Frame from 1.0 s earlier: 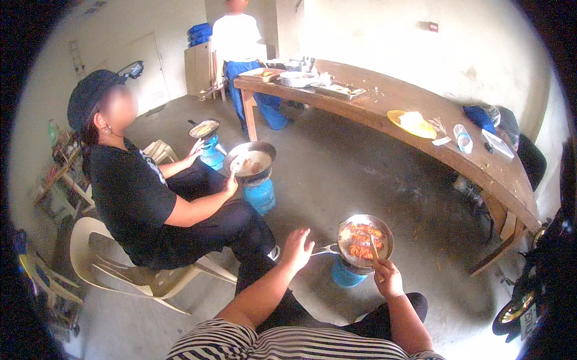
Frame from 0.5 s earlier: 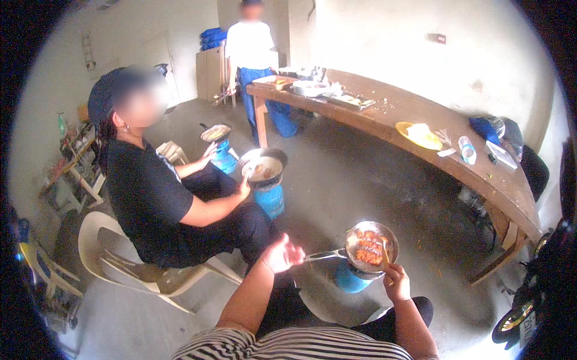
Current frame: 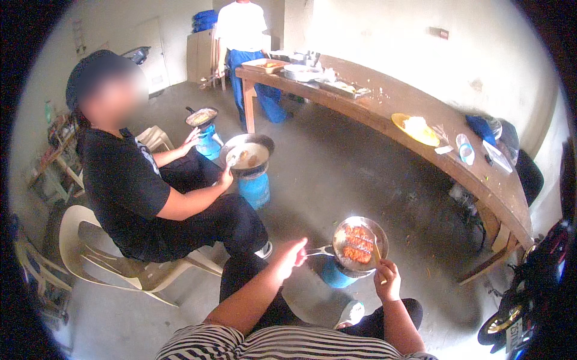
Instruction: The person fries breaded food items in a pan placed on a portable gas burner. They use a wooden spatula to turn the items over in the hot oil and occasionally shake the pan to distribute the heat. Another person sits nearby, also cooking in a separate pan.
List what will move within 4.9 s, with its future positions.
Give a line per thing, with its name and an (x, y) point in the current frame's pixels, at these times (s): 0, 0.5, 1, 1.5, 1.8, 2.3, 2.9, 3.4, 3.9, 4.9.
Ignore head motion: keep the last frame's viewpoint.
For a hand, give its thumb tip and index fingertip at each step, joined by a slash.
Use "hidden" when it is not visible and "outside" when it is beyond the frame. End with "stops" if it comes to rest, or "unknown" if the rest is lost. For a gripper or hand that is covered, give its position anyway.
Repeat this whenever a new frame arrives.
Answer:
wooden spatula: (377, 254) (371, 249) (376, 253) (383, 248) (390, 252) (389, 256) stops
left hand: (304, 242)/(300, 254) (310, 235)/(309, 224) (326, 257)/(327, 249) (307, 249)/(308, 246) (310, 251)/(311, 249) (309, 253)/(309, 248) (310, 254)/(311, 251) (313, 256)/(313, 254) (349, 345)/(347, 344) (292, 333)/(293, 333)
right hand: (377, 274)/(378, 267) (376, 272)/(376, 264) (380, 272)/(381, 266) (401, 257)/(399, 256) (422, 257)/(415, 258) (428, 260)/(421, 263) (426, 260)/(420, 264) (426, 261)/(420, 264) (427, 261)/(421, 264) (424, 263)/(415, 265)

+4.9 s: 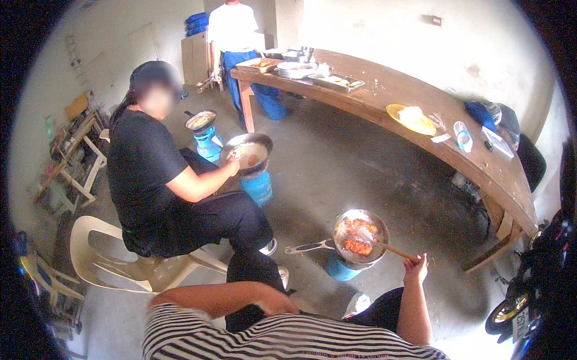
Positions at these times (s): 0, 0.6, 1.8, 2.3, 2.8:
left hand: (295, 326)/(296, 327) (318, 269)/(317, 264) (291, 232)/(296, 230) stops

